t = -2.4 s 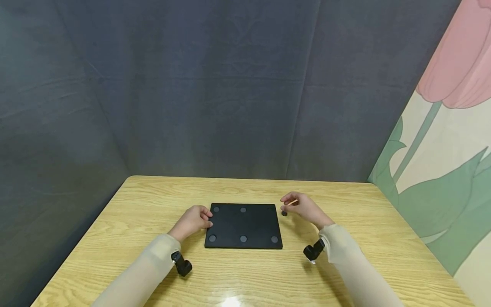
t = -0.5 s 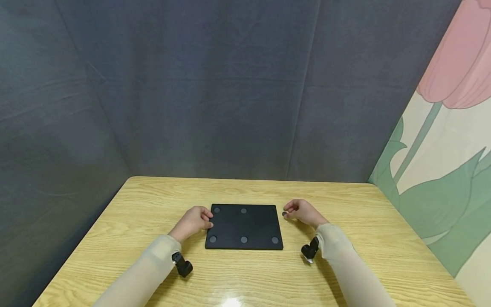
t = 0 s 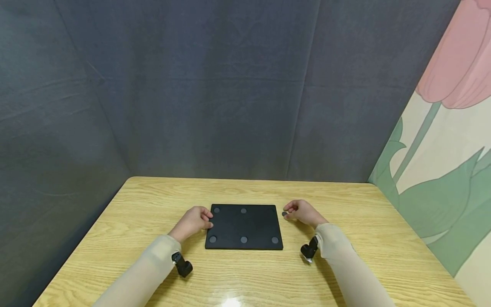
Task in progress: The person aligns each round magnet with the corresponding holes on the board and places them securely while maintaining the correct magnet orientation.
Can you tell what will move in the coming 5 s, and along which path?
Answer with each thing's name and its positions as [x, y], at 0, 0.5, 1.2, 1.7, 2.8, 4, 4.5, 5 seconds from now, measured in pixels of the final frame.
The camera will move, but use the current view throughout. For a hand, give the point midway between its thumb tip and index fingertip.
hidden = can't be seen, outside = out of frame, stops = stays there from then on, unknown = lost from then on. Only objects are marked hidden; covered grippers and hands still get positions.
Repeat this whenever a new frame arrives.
round dark gray magnet: [285, 213] [284, 213] [285, 213] [284, 212] [277, 204] [270, 209] stops
right hand: [290, 214] [290, 215] [290, 215] [289, 214] [283, 205] [275, 209] stops

